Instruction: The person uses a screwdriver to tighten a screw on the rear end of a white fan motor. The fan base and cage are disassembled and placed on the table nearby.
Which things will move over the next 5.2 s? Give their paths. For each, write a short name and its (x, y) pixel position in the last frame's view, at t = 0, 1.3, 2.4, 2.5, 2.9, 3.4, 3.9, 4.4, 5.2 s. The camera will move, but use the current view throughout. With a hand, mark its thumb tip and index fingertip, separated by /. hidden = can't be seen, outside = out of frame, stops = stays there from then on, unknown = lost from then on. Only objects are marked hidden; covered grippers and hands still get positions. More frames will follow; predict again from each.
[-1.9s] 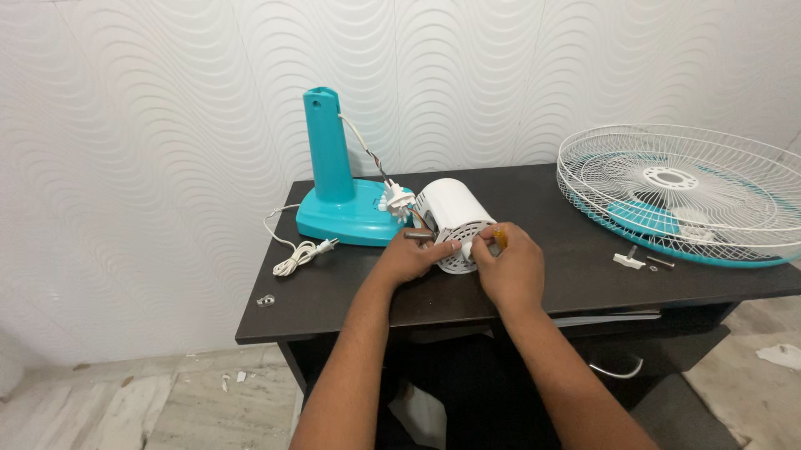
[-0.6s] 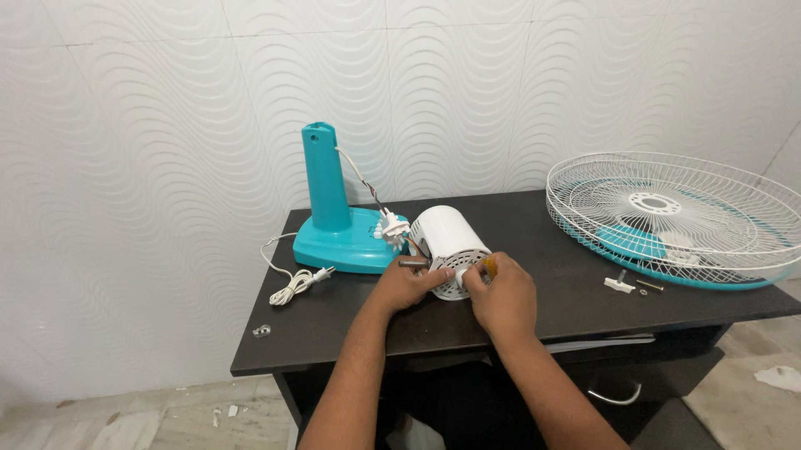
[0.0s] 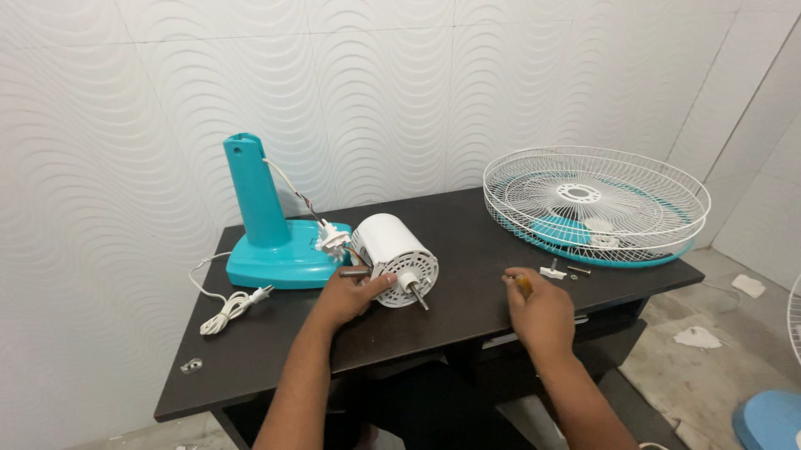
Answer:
yellow-handled screwdriver: (523, 286) (516, 260) (437, 300) stops
left hand: (391, 278)/(381, 287) (392, 277)/(380, 284) (384, 256)/(332, 252) (383, 258)/(333, 254) (385, 264)/(354, 270) (390, 272)/(367, 278) stops
right hand: (508, 280)/(511, 274) (505, 256)/(522, 244) (447, 301)/(436, 293) (448, 302)/(436, 293) (441, 308)/(430, 293) (439, 307)/(431, 289) (445, 304)/(432, 289) (445, 304)/(433, 290) (445, 297)/(436, 295)

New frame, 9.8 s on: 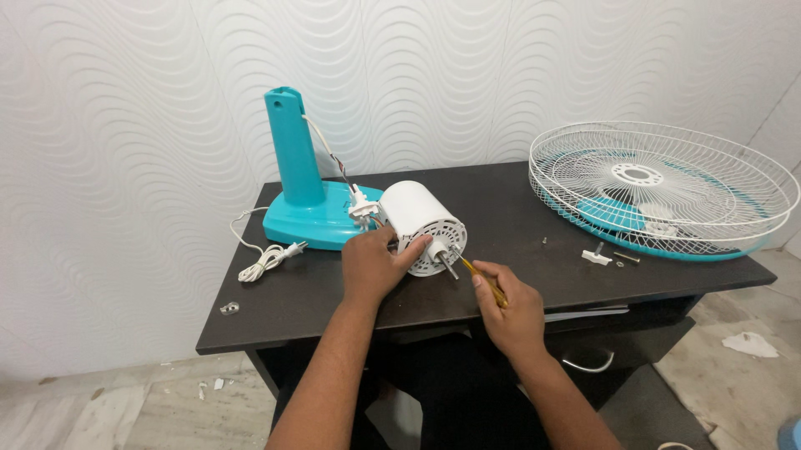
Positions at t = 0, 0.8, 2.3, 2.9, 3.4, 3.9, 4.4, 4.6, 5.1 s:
yellow-handled screwdriver: (482, 279) (480, 281) (481, 280) (480, 281) (481, 279) (504, 283) (477, 266) stops
right hand: (476, 278)/(476, 266) (475, 285)/(474, 268) (475, 281)/(475, 267) (472, 283)/(473, 269) (472, 282)/(474, 268) (507, 238)/(496, 266) (453, 241)/(454, 255) (450, 244)/(458, 256) (459, 241)/(455, 251)

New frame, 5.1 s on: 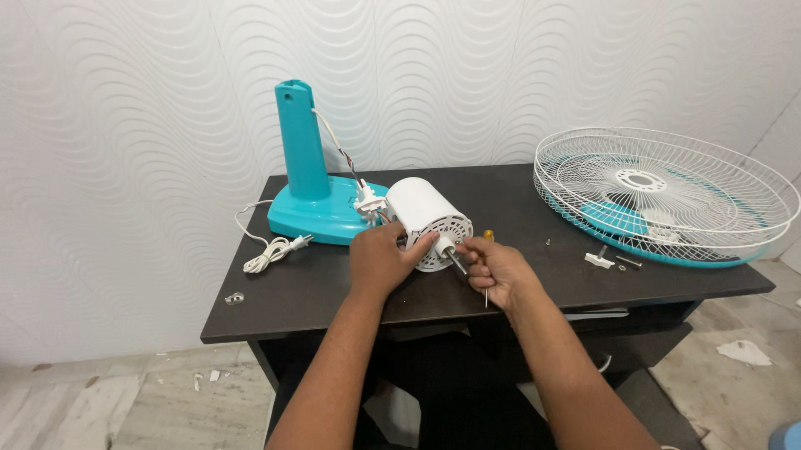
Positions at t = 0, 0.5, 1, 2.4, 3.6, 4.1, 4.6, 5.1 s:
right hand: (466, 238)/(461, 248) (460, 241)/(466, 249) (461, 241)/(464, 248) (461, 237)/(464, 246) (463, 238)/(463, 247) (457, 239)/(467, 247) (459, 240)/(467, 248) (471, 257)/(474, 263)

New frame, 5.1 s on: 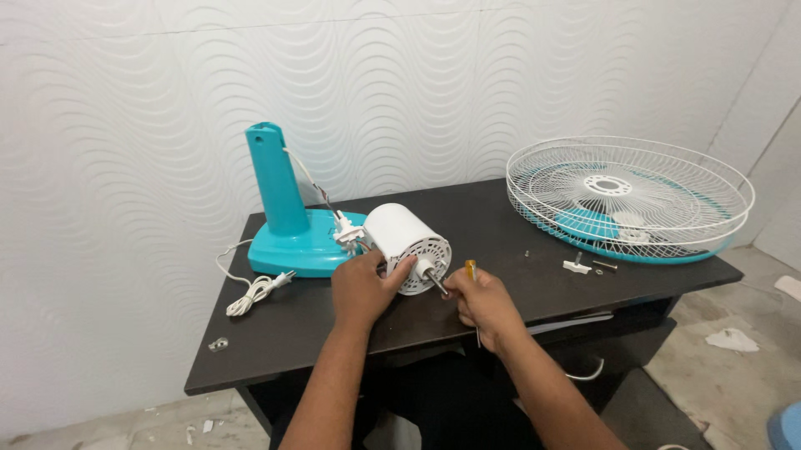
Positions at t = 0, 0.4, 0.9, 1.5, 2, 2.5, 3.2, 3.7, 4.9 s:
yellow-handled screwdriver: (474, 297) (553, 274) (536, 258) (538, 252) (531, 269) (513, 291) (450, 309) (453, 286) (446, 294)
small metal screw: (447, 291) (527, 276) hidden hidden (531, 258) stops
right hand: (451, 281)/(454, 286) (538, 275)/(536, 264) (528, 263)/(538, 260) (531, 260)/(546, 254) (523, 277)/(538, 276) (527, 266)/(490, 287) (443, 311)/(445, 304) (442, 283)/(456, 280) (433, 291)/(445, 292)

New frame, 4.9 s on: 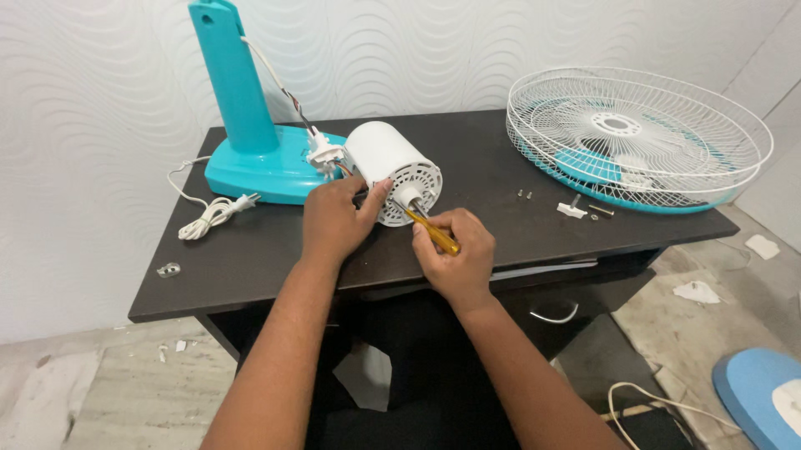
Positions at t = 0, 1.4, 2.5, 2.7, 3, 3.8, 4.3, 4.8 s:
yellow-handled screwdriver: (432, 230) (427, 226) (435, 226) (419, 220) (420, 225) (425, 226) stops
right hand: (418, 226)/(432, 227) (420, 233)/(432, 233) (425, 219)/(432, 225) (413, 229)/(426, 230) (414, 232)/(421, 223) (406, 229)/(421, 208) (413, 216)/(428, 197) (414, 228)/(425, 209)

